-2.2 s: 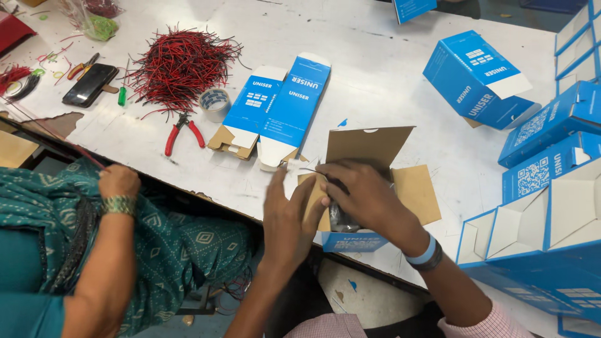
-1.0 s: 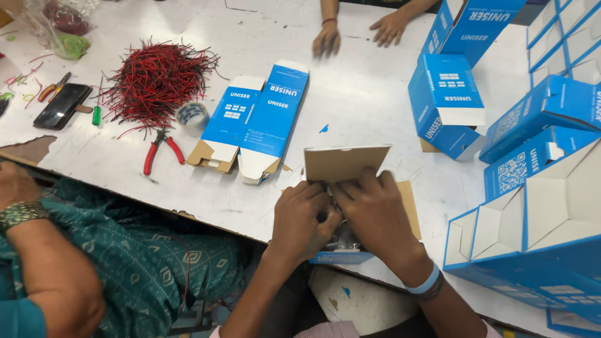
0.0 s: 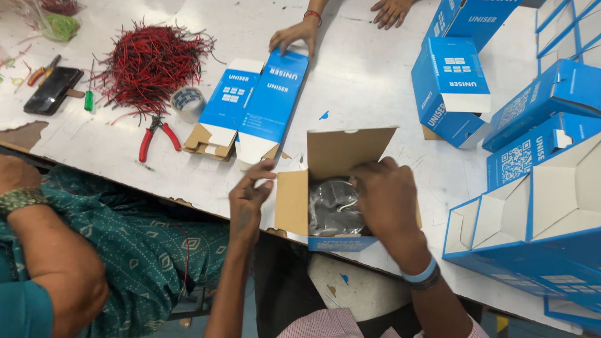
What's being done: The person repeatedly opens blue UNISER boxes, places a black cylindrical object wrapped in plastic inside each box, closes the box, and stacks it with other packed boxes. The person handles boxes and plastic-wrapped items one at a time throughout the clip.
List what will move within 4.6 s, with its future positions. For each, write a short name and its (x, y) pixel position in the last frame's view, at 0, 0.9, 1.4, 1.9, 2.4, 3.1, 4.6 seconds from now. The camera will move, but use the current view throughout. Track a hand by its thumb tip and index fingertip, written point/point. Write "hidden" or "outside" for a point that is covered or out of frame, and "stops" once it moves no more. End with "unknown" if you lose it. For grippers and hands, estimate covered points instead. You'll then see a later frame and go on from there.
blue UNISER box: (343, 205) (352, 205) (355, 195) (349, 197) (349, 194) (350, 200) (352, 200)
left hand: (275, 181)/(276, 167) (336, 214)/(319, 189) (351, 243)/(353, 222) (351, 253)/(350, 232) (368, 236)/(365, 228) (362, 262)/(355, 226) (358, 265)/(358, 236)
right hand: (359, 186)/(348, 174) (381, 224)/(378, 201) (379, 216)/(405, 196) (377, 239)/(380, 218) (374, 249)/(372, 242) (369, 238)/(372, 239) (365, 241)/(358, 249)

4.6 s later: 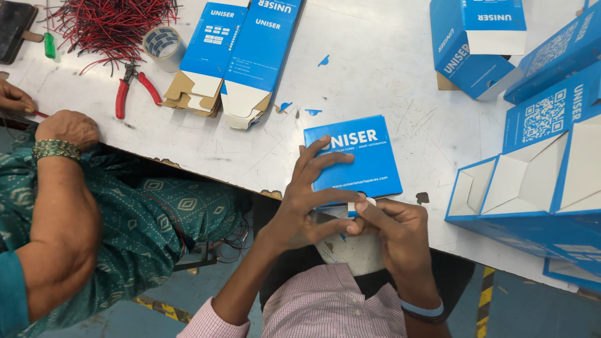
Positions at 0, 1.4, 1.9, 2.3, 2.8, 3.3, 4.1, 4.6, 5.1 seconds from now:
blue UNISER box: (352, 161) (351, 159) (340, 155) (368, 133) (393, 120) outside hidden hidden (513, 103)
left hand: (357, 231)/(358, 201) (349, 200)/(346, 198) (340, 165)/(316, 113) (373, 147)/(344, 96) (387, 173)/(364, 103) outside (477, 88)/(517, 29) (438, 129)/(454, 65) (429, 124)/(455, 85)
right hand: (365, 205)/(357, 213) (357, 200)/(372, 173) (384, 181)/(380, 166) (398, 182)/(396, 172) (387, 186)/(388, 178) (377, 178)/(379, 175) unknown

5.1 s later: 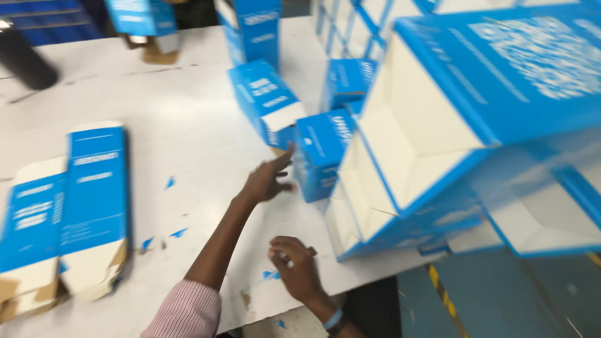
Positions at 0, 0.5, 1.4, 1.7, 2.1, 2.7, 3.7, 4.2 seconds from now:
blue UNISER box: (265, 101) (257, 104) (246, 298) (241, 315) (238, 317) (217, 308) (244, 246) (224, 218)
left hand: (291, 183)/(291, 148) (265, 107)/(274, 96) outside/(200, 240) (188, 253)/(172, 234) (176, 278)/(140, 259) (173, 331)/(139, 285) (248, 317)/(203, 261) (238, 266)/(185, 242)
right hand: (270, 252)/(270, 247) (272, 248)/(273, 243) (272, 258)/(275, 237) (280, 234)/(288, 239) (290, 255)/(296, 244) (285, 238)/(278, 224) (291, 255)/(285, 245) (269, 267)/(272, 237)

